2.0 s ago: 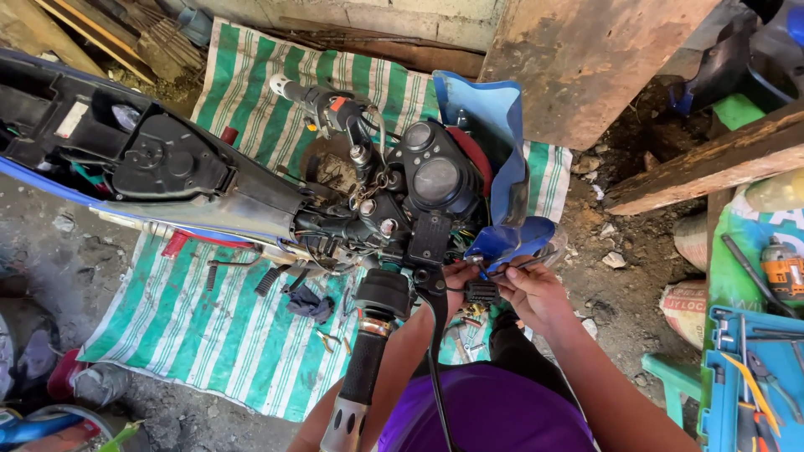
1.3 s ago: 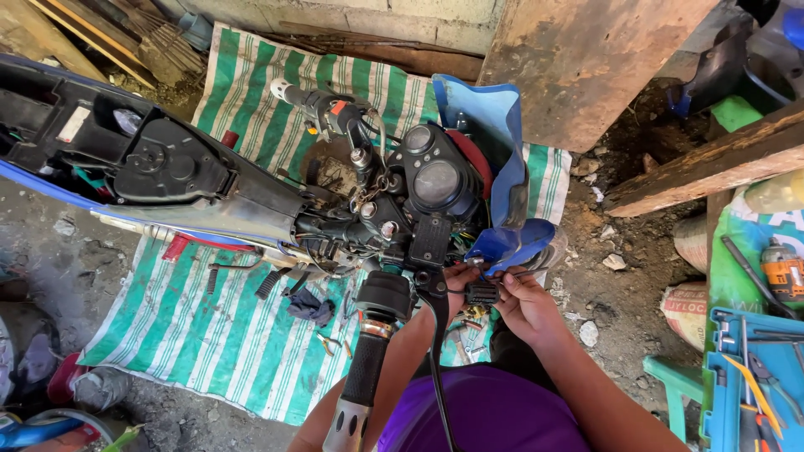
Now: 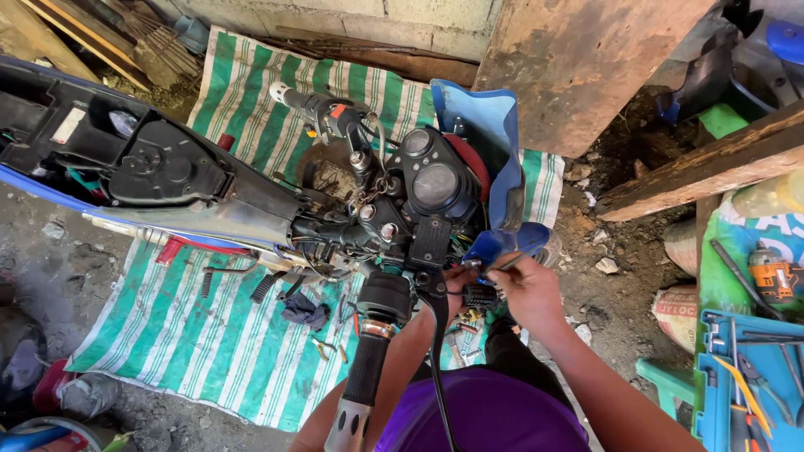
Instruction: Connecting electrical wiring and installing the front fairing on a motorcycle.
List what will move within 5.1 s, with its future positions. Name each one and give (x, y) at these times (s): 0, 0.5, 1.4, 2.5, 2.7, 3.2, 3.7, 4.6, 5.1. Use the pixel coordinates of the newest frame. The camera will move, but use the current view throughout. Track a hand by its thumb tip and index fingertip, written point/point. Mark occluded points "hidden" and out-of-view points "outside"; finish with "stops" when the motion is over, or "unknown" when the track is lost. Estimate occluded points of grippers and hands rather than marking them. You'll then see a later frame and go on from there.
metal hex key: (506, 264) (514, 265) (526, 268) hidden hidden hidden (518, 259) (522, 268) (519, 267)
left hand: (482, 269)/(477, 266) (480, 280)/(478, 280) (477, 271)/(482, 272) (471, 274)/(478, 271) (469, 277)/(472, 271) (464, 280)/(467, 274) (480, 270)/(483, 269) stops
right hand: (491, 272)/(494, 266) (468, 288)/(459, 282) (500, 276)/(506, 271) (466, 283)/(468, 280) (450, 287)/(450, 279) (475, 281)/(471, 277) (500, 276)/(508, 264) (511, 274)/(516, 269) (507, 272)/(513, 268)

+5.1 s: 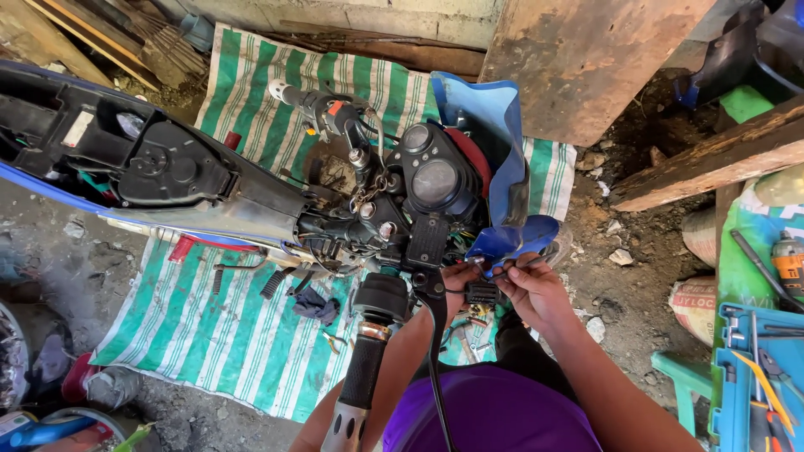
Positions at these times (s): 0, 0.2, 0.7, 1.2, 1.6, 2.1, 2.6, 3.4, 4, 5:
metal hex key: (524, 264) (525, 266) (535, 266) (525, 270) (532, 267) (541, 263) (529, 262) (529, 272) hidden (535, 263)
right hand: (512, 269)/(518, 264) (514, 268)/(518, 264) (503, 274)/(506, 272) (503, 274)/(507, 273) (478, 277)/(471, 268) (517, 275)/(517, 269) (504, 271)/(507, 268) (503, 276)/(506, 272) (476, 274)/(467, 265) (504, 273)/(507, 270)

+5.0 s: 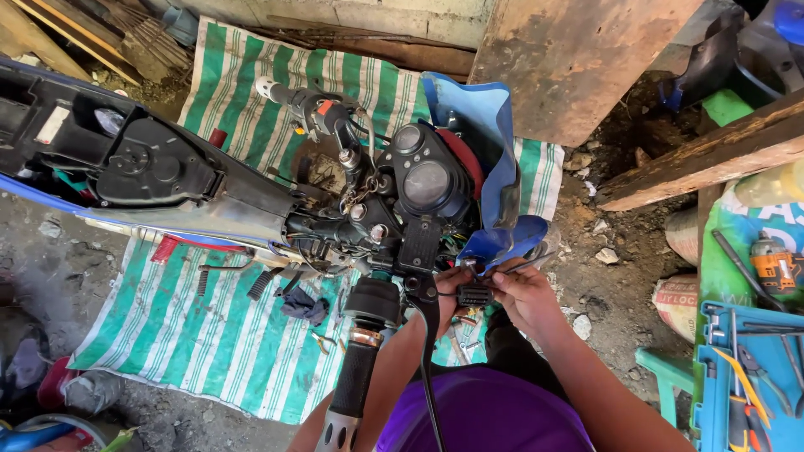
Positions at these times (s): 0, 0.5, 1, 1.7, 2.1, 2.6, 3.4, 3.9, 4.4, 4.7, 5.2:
metal hex key: (525, 264) (520, 273) (526, 267) (536, 258) (521, 263) (518, 269) hidden hidden (498, 258) (528, 262) (519, 266)
right hand: (495, 274)/(498, 271) (492, 276)/(494, 273) (461, 278)/(456, 272) (504, 276)/(510, 266) (494, 276)/(498, 268) (491, 274)/(495, 273) (472, 284)/(466, 274) (458, 281)/(460, 274) (480, 275)/(479, 271) (498, 277)/(503, 272) (492, 275)/(495, 270)

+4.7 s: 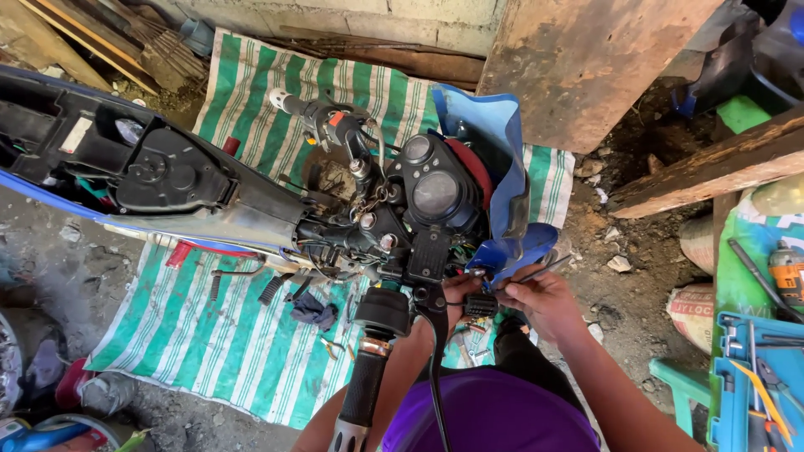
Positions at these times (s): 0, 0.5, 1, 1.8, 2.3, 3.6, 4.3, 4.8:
metal hex key: (539, 271) (530, 275) (536, 281) (520, 266) (532, 274) (510, 293) (533, 273) (532, 275)
right hand: (509, 285)/(514, 281) (503, 283)/(506, 279) (500, 283)/(505, 282) (497, 292)/(498, 282) (506, 282)/(509, 278) (493, 313)/(494, 308) (507, 283)/(511, 278) (510, 283)/(514, 278)

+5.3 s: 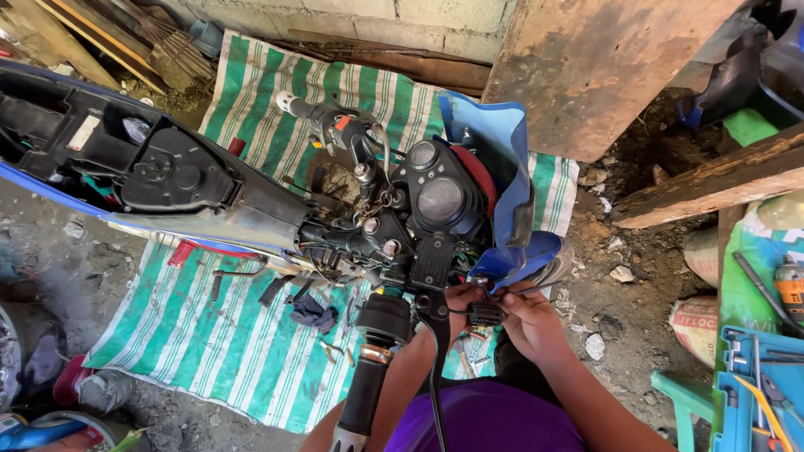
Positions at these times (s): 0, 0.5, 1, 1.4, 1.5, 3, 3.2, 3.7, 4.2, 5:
metal hex key: (530, 289) (521, 291) (510, 294) (541, 284) (536, 282) (538, 290) (500, 294) (513, 286) (532, 289) (520, 302)
right hand: (507, 294)/(510, 289) (478, 298)/(481, 294) (490, 314)/(491, 307) (514, 297)/(516, 289) (509, 293)/(510, 286) (506, 297)/(509, 293) (489, 303)/(489, 298) (507, 309)/(505, 304) (508, 298)/(512, 293) (497, 297)/(497, 300)

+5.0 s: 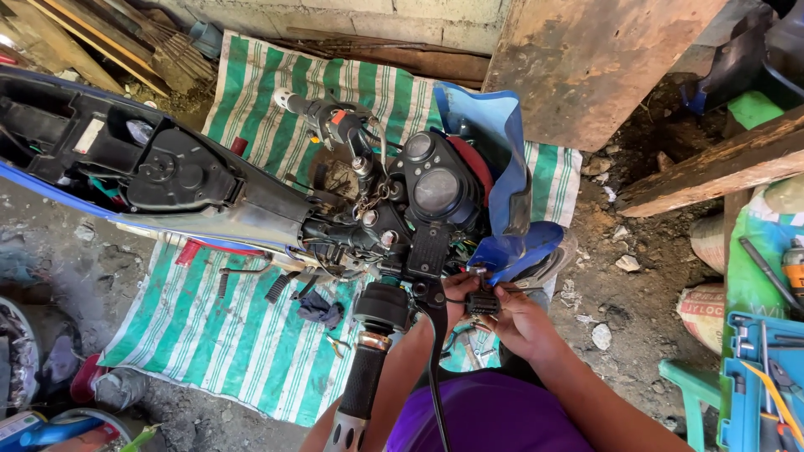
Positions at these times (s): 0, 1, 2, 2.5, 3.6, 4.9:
metal hex key: (519, 290) (538, 278) (530, 276) (530, 281) (522, 290) (600, 328)
small black finned lamp: (482, 303) (486, 302) (485, 305) (483, 305) (485, 303) (464, 317)
left hand: (486, 276)/(489, 278) (485, 277)/(484, 276) (486, 279)/(489, 277) (484, 280)/(487, 282) (485, 275)/(489, 280) (466, 293)/(474, 279)
right hand: (496, 285)/(496, 288) (499, 282)/(504, 283) (498, 287)/(505, 282) (502, 286)/(506, 282) (494, 285)/(497, 287) (578, 335)/(574, 335)

